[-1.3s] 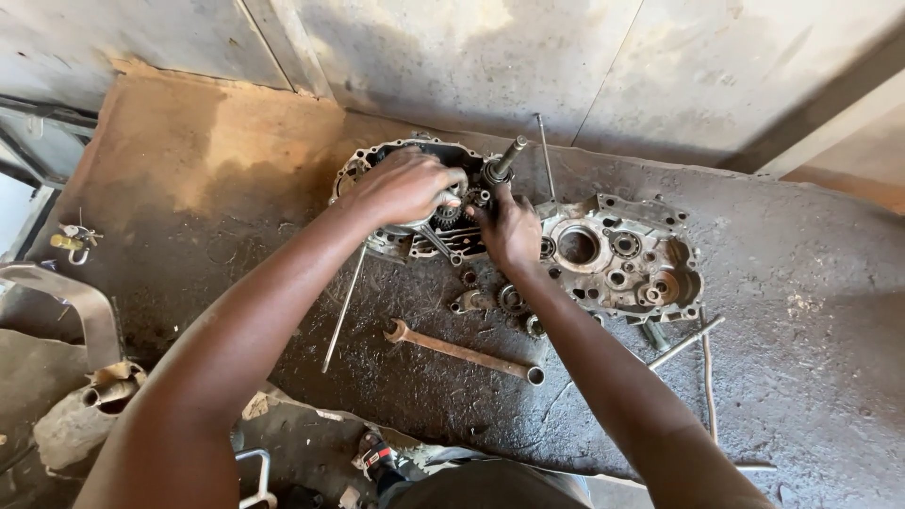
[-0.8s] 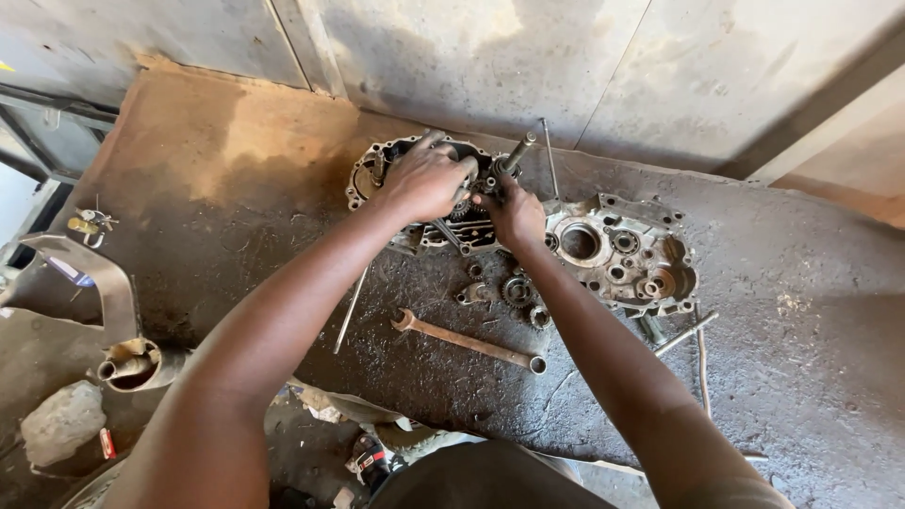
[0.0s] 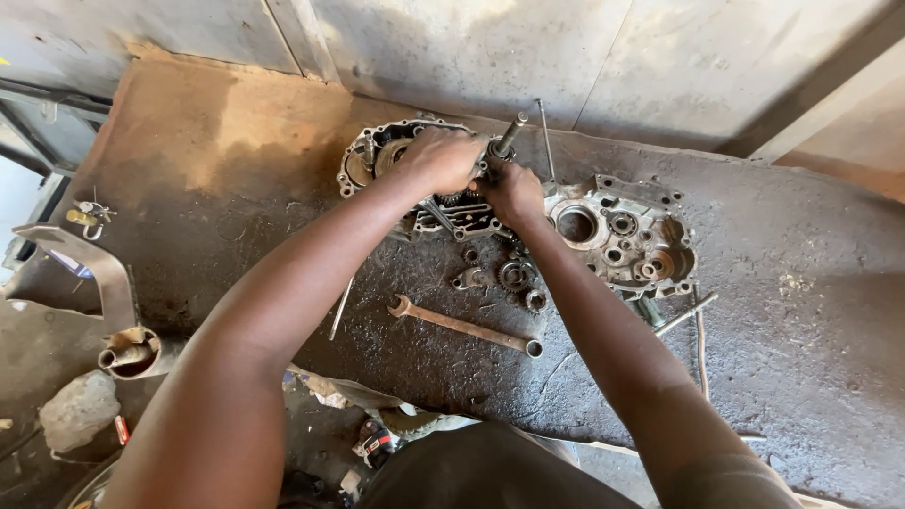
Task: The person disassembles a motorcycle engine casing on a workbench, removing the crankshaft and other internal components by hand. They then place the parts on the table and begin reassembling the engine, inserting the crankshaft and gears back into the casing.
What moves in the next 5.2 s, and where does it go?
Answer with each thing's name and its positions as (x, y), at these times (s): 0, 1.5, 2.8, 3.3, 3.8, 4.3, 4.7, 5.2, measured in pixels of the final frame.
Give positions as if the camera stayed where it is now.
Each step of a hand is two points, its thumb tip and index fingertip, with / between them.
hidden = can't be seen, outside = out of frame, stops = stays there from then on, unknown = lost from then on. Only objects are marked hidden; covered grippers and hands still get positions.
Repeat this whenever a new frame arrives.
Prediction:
transmission gear cluster with shafts: (468, 185) (471, 179) (464, 182) (471, 186) (451, 188) (450, 179) (449, 178) (460, 187)
left hand: (476, 178)/(474, 159) (457, 184)/(449, 181) (469, 179)/(456, 165) (506, 147)/(487, 150) (471, 107)/(472, 81) (435, 125)/(440, 123) (433, 123)/(436, 125) (460, 162)/(447, 137)
right hand: (469, 184)/(474, 171) (473, 184)/(481, 183) (471, 185)/(475, 164) (474, 221)/(483, 205) (455, 181)/(448, 160) (452, 179)/(456, 161) (442, 180)/(460, 164) (459, 177)/(462, 154)

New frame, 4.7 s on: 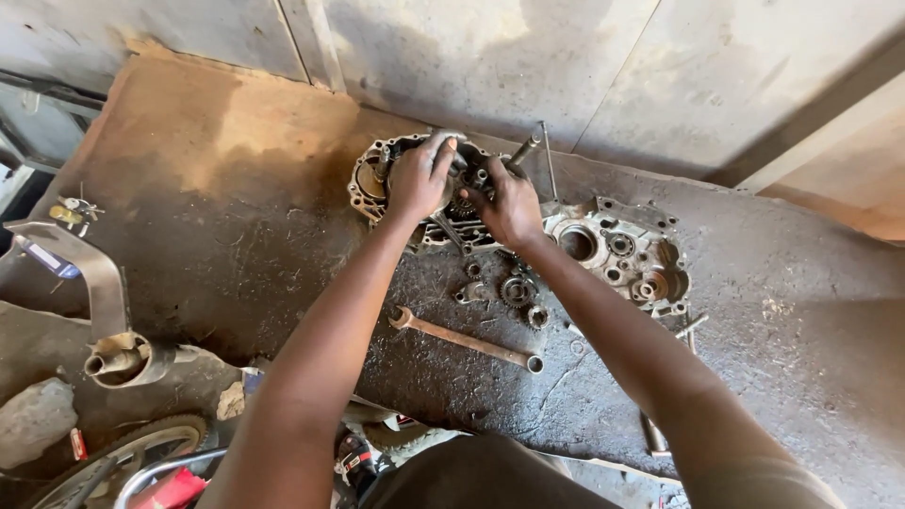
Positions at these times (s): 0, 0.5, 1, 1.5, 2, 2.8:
transmission gear cluster with shafts: (468, 194) (478, 203) (483, 204) stops
left hand: (458, 139)/(458, 141) (483, 179)/(469, 154) (489, 178)/(485, 154) (479, 189)/(477, 159) (474, 185)/(471, 162) (482, 190)/(470, 171)
right hand: (460, 195)/(478, 181) (475, 193)/(479, 171) (498, 204)/(486, 189) (487, 194)/(481, 192) (491, 187)/(489, 191) (484, 207)/(490, 174)

